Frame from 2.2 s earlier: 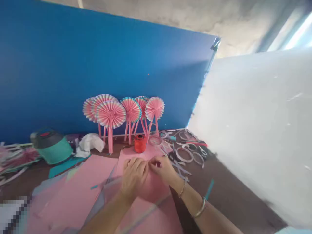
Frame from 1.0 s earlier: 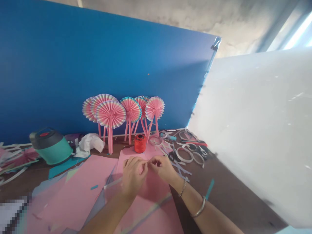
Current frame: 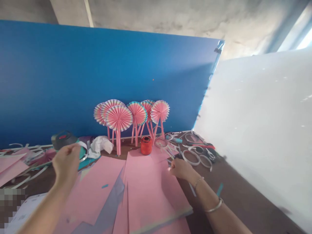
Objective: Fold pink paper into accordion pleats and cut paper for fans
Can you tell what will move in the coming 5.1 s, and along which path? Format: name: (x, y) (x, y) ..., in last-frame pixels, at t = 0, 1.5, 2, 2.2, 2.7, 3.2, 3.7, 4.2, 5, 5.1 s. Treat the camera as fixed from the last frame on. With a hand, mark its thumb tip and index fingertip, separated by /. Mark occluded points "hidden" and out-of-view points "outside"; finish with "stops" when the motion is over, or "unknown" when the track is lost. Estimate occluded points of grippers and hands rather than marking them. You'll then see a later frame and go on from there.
pink paper sheet with striped edge: (154, 197) (154, 205) stops
curled white tape backing: (83, 150) (110, 173) stops
long lavender paper strip: hidden (155, 151) (135, 177) (138, 177) (140, 179) (140, 182) stops
left hand: (78, 145)/(80, 147) (131, 180)/(135, 178) (129, 176)/(128, 182) (128, 176)/(127, 183) (127, 180)/(127, 186) (125, 183)/(125, 187) stops
right hand: (172, 170)/(174, 174) (156, 152)/(155, 154) (143, 178)/(136, 176) (154, 180)/(147, 179) (154, 176)/(151, 177) (153, 175)/(151, 176) (154, 176)/(151, 176) (155, 177)/(151, 176) (157, 179)/(151, 175) (158, 180)/(151, 175)

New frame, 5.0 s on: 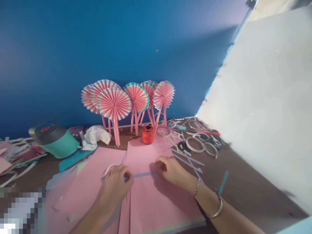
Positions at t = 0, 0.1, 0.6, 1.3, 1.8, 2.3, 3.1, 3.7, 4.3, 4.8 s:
left hand: (127, 176)/(128, 180) (127, 176)/(128, 180) (127, 176)/(129, 179) (127, 177)/(128, 180) (126, 176)/(128, 180) (123, 176)/(126, 175) (139, 189)/(148, 182) (138, 189)/(147, 183) (137, 189)/(146, 182) (132, 185)/(144, 178)
right hand: (162, 170)/(155, 166) (163, 170)/(155, 166) (164, 169)/(156, 164) (161, 167)/(155, 162) (160, 167)/(156, 162) (160, 166)/(157, 164) (160, 168)/(157, 166) (164, 160)/(166, 162) (170, 163)/(171, 165) (170, 167)/(169, 169)

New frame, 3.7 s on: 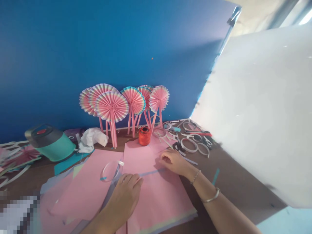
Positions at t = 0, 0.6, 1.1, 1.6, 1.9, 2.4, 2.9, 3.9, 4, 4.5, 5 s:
pink paper sheet with striped edge: (156, 196) (156, 196) (156, 196) (154, 185) (152, 187) (149, 188) (147, 193) stops
long lavender paper strip: (145, 174) (145, 174) (145, 174) (144, 165) (140, 170) (138, 171) (138, 172) (135, 173) stops
short lavender paper strip: hidden hidden hidden hidden hidden hidden (168, 151) (157, 167) stops
left hand: (135, 189)/(144, 183) (134, 189)/(143, 182) (129, 185)/(140, 178) (145, 198)/(151, 191) (144, 197)/(144, 200) (146, 207)/(154, 196) (143, 203)/(150, 199) (148, 181)/(155, 176) (148, 180)/(156, 174) stops
right hand: (160, 161)/(162, 162) (166, 163)/(167, 165) (166, 167)/(165, 169) (175, 145)/(174, 152) (186, 153)/(187, 157) (177, 157)/(174, 160) (173, 155)/(170, 156) (166, 165)/(157, 160) stops

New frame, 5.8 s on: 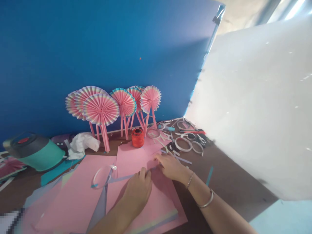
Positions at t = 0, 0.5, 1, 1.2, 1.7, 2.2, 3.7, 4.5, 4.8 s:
long lavender paper strip: (128, 177) (128, 177) (128, 177) (126, 178) (116, 179) (116, 179) (128, 174) (128, 177) (128, 177)
short lavender paper strip: (155, 168) (155, 168) (153, 169) (151, 168) (150, 165) (151, 165) (148, 165) (148, 171) (148, 171)
pale green paper strip: hidden hidden hidden hidden hidden hidden hidden (147, 159) (134, 169)
left hand: (145, 182)/(149, 177) (147, 181)/(150, 172) (145, 184)/(150, 175) (144, 179)/(146, 167) (141, 170)/(144, 175) (141, 170)/(144, 175) (152, 187)/(154, 183) (125, 148)/(133, 155) (126, 171)/(126, 165)
right hand: (160, 165)/(154, 161) (163, 164)/(159, 162) (153, 167)/(154, 169) (155, 168)/(154, 169) (155, 162)/(153, 163) (157, 163)/(154, 166) (166, 146)/(165, 146) (151, 160)/(151, 160) (146, 164)/(145, 165)

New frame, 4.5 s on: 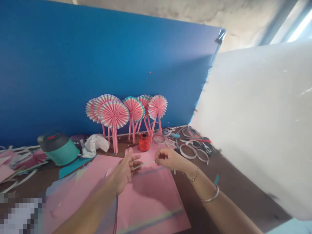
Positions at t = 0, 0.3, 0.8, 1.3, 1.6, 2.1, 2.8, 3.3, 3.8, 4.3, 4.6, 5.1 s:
pale green paper strip: (153, 162) (141, 170) (135, 175) stops
left hand: (133, 150)/(140, 157) (134, 171)/(133, 166) (121, 175)/(123, 174) (119, 176)/(122, 176) (123, 183)/(124, 183) (131, 181)/(131, 181) (124, 176)/(125, 173) (117, 174)/(119, 179) (117, 178)/(117, 184) (117, 179)/(116, 184) (116, 179)/(116, 184) (116, 179)/(117, 181)
right hand: (157, 162)/(156, 163) (152, 167)/(150, 167) (150, 170)/(144, 172) (149, 171)/(145, 171) (149, 171)/(145, 171) (147, 169)/(146, 173) (146, 169)/(143, 170) (149, 171)/(144, 172) (152, 172)/(146, 169) stops

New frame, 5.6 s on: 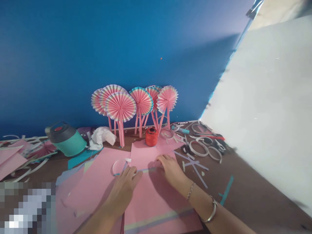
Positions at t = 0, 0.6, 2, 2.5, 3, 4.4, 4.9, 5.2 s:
long lavender paper strip: (145, 171) (145, 171) (145, 171) (145, 171) (147, 173) (148, 175) stops
left hand: (130, 180)/(142, 175) (133, 187)/(150, 179) (136, 186)/(150, 179) (134, 189)/(148, 179) (130, 191)/(147, 182) (137, 191)/(151, 186) (138, 192)/(152, 186) (141, 193)/(153, 189)
right hand: (160, 168)/(156, 163) (163, 169)/(160, 170) (164, 167)/(161, 169) (162, 165)/(162, 164) (183, 147)/(178, 145) (185, 166)/(185, 167) (183, 164)/(183, 165) (178, 162)/(176, 161)

